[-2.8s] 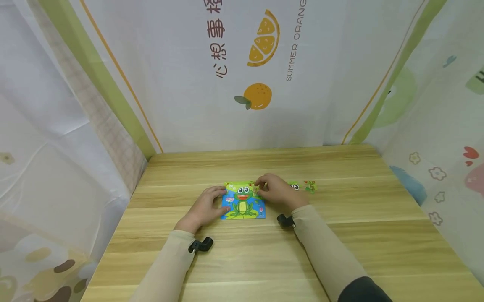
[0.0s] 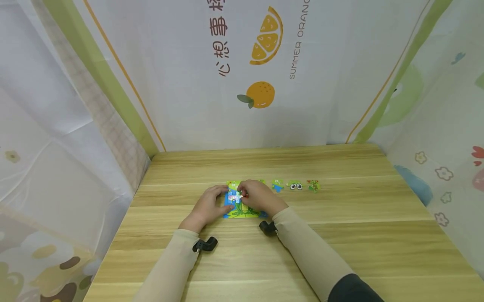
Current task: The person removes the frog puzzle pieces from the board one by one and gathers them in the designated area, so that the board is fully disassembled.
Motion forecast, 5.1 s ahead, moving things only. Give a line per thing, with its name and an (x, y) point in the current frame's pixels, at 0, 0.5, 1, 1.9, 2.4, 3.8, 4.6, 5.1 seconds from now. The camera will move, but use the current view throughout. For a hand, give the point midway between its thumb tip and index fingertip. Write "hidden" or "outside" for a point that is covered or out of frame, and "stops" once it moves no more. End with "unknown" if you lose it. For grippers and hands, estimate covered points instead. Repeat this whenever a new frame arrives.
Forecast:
blue puzzle piece with pink lotus: (233, 197) (233, 197) (236, 196) (258, 194) (270, 193) (278, 198) (278, 198) hidden
right hand: (236, 196) (236, 196) (239, 195) (260, 193) (273, 193) (281, 197) (280, 195) (268, 193)

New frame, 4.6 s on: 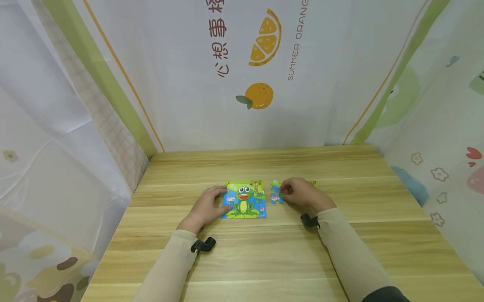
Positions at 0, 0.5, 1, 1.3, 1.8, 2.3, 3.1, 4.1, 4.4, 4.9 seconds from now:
right hand: (278, 196) (266, 193) (254, 194) (247, 196) stops

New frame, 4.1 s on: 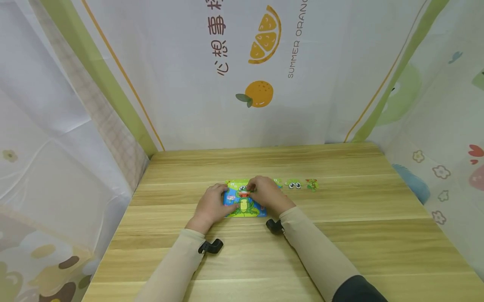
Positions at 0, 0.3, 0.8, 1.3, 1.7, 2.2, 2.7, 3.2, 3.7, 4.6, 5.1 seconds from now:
frog mouth and belly puzzle piece: (244, 198) (244, 198) (245, 197) (253, 195) (265, 195) (283, 195) (297, 198) stops
right hand: (243, 194) (244, 194) (245, 194) (252, 192) (265, 192) (283, 192) (297, 196) (299, 198) (298, 197) (288, 192) (269, 194)

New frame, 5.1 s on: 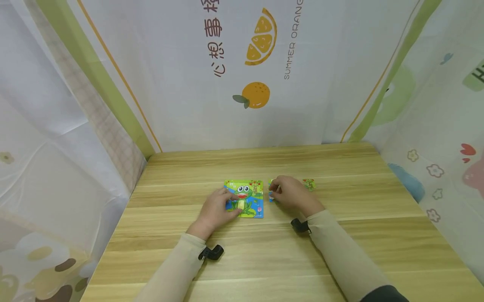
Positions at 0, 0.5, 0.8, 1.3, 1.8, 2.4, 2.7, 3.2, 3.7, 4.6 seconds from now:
blue puzzle piece with green lily pads: (256, 197) (256, 197) (256, 197) (255, 198) (254, 198) (253, 198) (253, 197) (254, 196) (257, 196) (275, 194)
left hand: (237, 206) (243, 211) (244, 213) stops
right hand: (267, 194) (254, 196) (252, 197) (252, 197) (253, 193) (253, 193) (253, 192) (254, 191) (258, 190) (276, 189)

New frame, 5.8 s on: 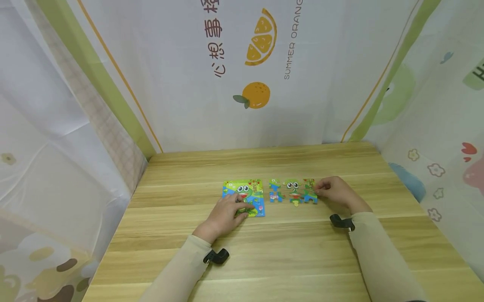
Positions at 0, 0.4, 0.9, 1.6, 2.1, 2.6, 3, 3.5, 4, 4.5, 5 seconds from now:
left hand: (248, 213) (248, 213) (248, 212) (248, 212) (242, 207) (228, 203) (225, 205) unknown
right hand: (311, 192) (314, 193) (314, 192) (313, 191) (303, 188) (282, 189) (266, 190) (251, 194) (240, 201) (233, 206) (233, 208)

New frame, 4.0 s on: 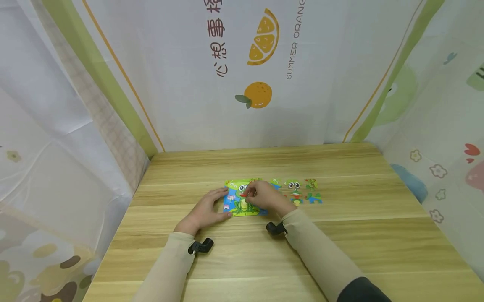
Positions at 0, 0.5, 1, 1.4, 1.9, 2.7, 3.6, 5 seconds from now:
corner puzzle piece with frog foot: (231, 210) (231, 210) (231, 209) (231, 209) (231, 208) (231, 208) (232, 208) (254, 207)
right hand: (241, 200) (234, 205) (234, 208) (235, 207) (235, 207) (233, 208) (236, 205) (257, 202)

